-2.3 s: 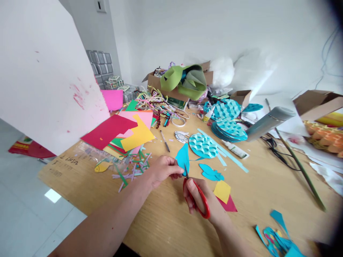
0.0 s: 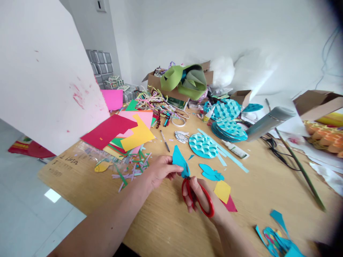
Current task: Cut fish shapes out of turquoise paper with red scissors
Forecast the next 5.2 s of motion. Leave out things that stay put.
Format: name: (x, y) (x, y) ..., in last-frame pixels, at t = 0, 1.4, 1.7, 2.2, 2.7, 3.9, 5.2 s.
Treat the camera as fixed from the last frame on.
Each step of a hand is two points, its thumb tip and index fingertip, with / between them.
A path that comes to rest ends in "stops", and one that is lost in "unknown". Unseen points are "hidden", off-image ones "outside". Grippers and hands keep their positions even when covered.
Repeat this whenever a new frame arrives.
right hand: (190, 175)/(184, 195) (189, 177)/(186, 198) (187, 179)/(187, 199) (186, 179)/(189, 198) (186, 179)/(187, 199) (186, 180)/(188, 200) (185, 180)/(190, 200)

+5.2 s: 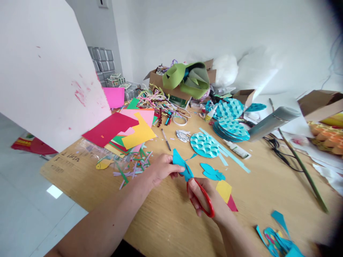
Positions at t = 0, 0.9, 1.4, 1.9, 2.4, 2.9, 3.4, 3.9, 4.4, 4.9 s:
left hand: (187, 170)/(182, 172) (187, 169)/(183, 170) (187, 167)/(182, 168) (187, 169)/(182, 170) (187, 170)/(182, 172) (187, 170)/(182, 172) (188, 167)/(183, 169) (184, 160)/(176, 156) (187, 166)/(183, 163) (188, 166)/(184, 168)

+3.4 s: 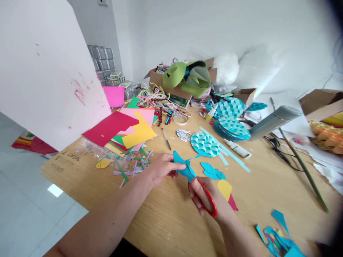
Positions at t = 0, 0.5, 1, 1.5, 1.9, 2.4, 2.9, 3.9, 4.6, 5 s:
left hand: (188, 167)/(183, 168) (184, 159)/(177, 155) (187, 165)/(183, 163) (188, 165)/(184, 168) stops

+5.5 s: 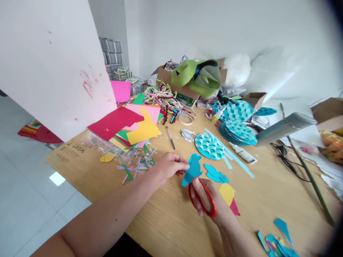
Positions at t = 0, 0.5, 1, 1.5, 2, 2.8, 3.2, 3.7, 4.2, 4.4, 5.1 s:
turquoise paper piece: (192, 170) (193, 170) (192, 169) (192, 170) (192, 172) (193, 174) (192, 175) (192, 177) (192, 178) (192, 177) (194, 175)
left hand: (194, 167)/(187, 168) (194, 168)/(187, 167) (193, 166)/(189, 166) (192, 168)/(187, 168) (193, 169)/(187, 169) (194, 171)/(188, 170) (195, 173)/(188, 172) stops
right hand: (191, 176)/(191, 197) (192, 176)/(193, 198) (187, 176)/(192, 196) (191, 178)/(191, 197) (194, 180)/(195, 199) (191, 182)/(194, 200) (193, 182)/(195, 202) (193, 183)/(194, 201) (193, 180)/(196, 202) (194, 180)/(196, 202) (195, 178)/(199, 200)

